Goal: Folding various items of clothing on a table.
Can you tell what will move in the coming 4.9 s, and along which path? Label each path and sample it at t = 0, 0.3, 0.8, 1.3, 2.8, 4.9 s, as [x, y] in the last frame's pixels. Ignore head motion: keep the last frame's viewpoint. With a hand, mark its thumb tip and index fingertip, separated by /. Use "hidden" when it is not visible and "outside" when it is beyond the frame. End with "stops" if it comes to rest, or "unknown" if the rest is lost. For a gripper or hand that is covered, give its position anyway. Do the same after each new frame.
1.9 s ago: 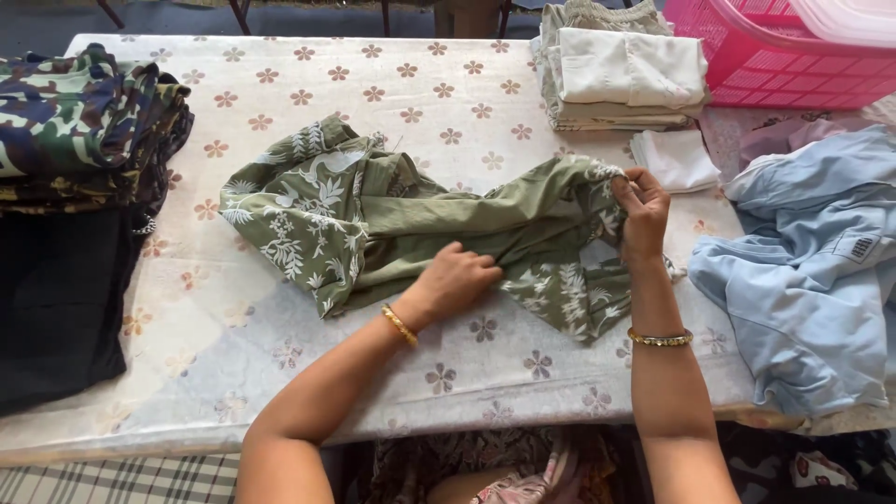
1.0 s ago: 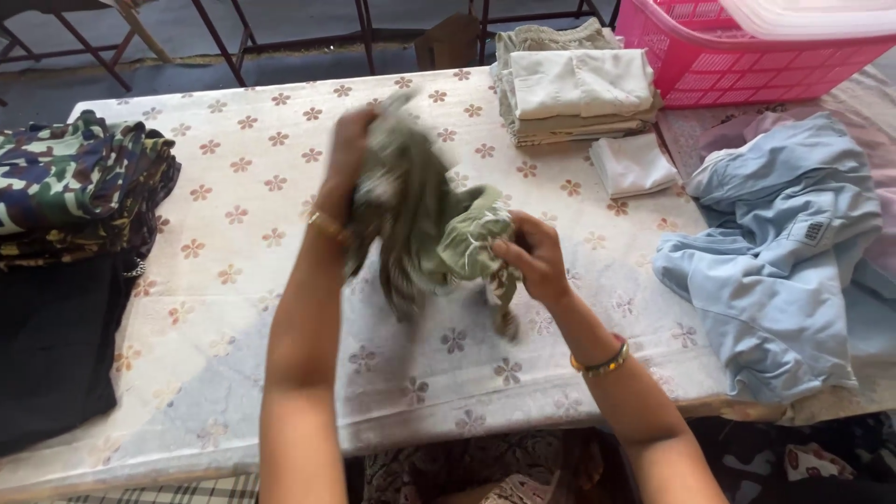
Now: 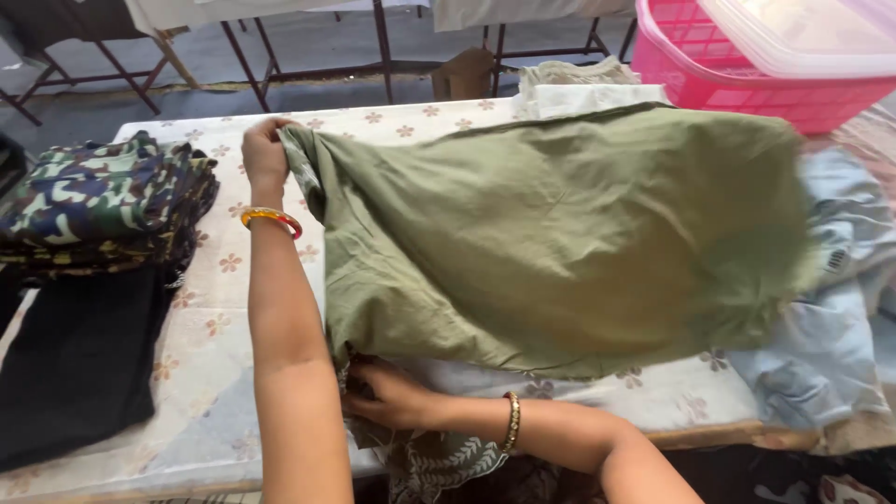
olive green tunic with white embroidery: [560, 245] [540, 267] [533, 273] [513, 259] [484, 243] [468, 226]
left hand: [298, 129]/[300, 122] [321, 191]/[306, 169] [324, 221]/[272, 206] [232, 143]/[226, 123] [283, 356]/[302, 335] [227, 263]/[220, 257]
right hand: [343, 404]/[346, 381] [332, 396]/[327, 339] [445, 279]/[438, 267] [553, 185]/[532, 148] [674, 362]/[654, 318] [684, 230]/[696, 218]

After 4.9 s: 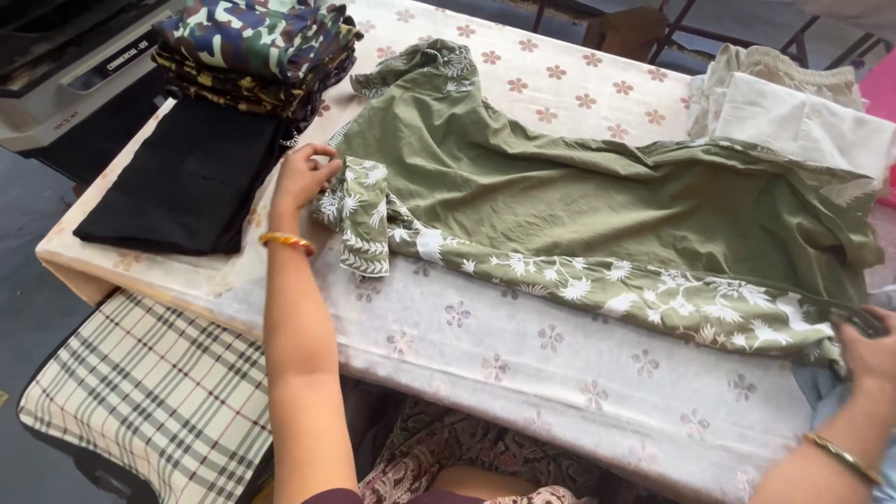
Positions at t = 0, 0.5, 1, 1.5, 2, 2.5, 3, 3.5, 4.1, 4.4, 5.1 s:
olive green tunic with white embroidery: [588, 217] [595, 220] [576, 205] [574, 222] [571, 227] [579, 222] [573, 227] [560, 234] [591, 229] stops
left hand: [338, 166]/[332, 158] [355, 154]/[346, 151] [333, 188]/[328, 187] [326, 196]/[319, 183] [329, 184]/[324, 162] [335, 186]/[343, 143] [347, 184]/[340, 159] [353, 192]/[342, 175] [337, 195]/[346, 189] [339, 195]/[342, 190] [333, 203]/[342, 196]
right hand: [829, 311]/[852, 304] [893, 336]/[893, 331] [884, 329]/outside outside [851, 317]/[846, 314] [864, 310]/[867, 296] [473, 307]/[460, 283] [466, 150]/[461, 147] [495, 208]/[489, 177] [517, 196]/[511, 178] [535, 244]/[531, 235]

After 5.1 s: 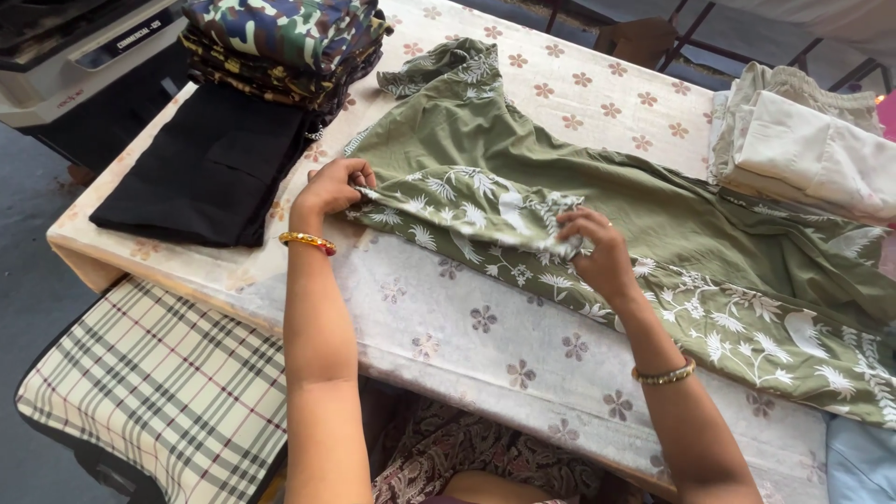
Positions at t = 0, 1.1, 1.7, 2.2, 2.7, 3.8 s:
olive green tunic with white embroidery: [616, 231] [615, 232] [617, 231] [612, 230] [606, 236] [583, 252]
left hand: [357, 197]/[367, 190] [350, 202]/[353, 191] [348, 211]/[355, 192] [331, 181]/[340, 160] [283, 210]/[292, 184] [502, 263]/[508, 229]
right hand: [562, 244]/[559, 235] [577, 264]/[562, 260] [574, 304]/[559, 277] [791, 376]/[774, 334] outside [843, 337]/[866, 317]

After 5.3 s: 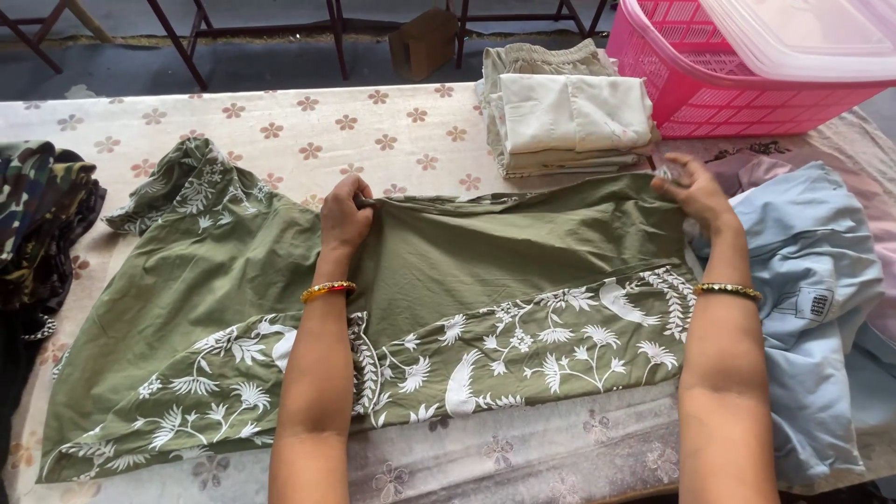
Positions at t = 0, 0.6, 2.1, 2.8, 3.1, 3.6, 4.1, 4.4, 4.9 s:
olive green tunic with white embroidery: [406, 301] [410, 303] [410, 306] [409, 330] [412, 326] stops
left hand: [367, 206]/[366, 198] [375, 204]/[371, 197] [367, 239]/[365, 223] [211, 298]/[237, 272] [359, 347]/[362, 319] [410, 358]/[406, 326] [462, 438]/[478, 379] [468, 438]/[493, 378] [295, 276]/[316, 253]
right hand: [654, 185]/[666, 160] [540, 279]/[532, 250] [674, 226]/[666, 228] [696, 273]/[695, 262] [701, 310]/[730, 274] [733, 347]/[747, 319] [742, 355]/[759, 320] [712, 333]/[718, 309] [673, 268]/[660, 265]

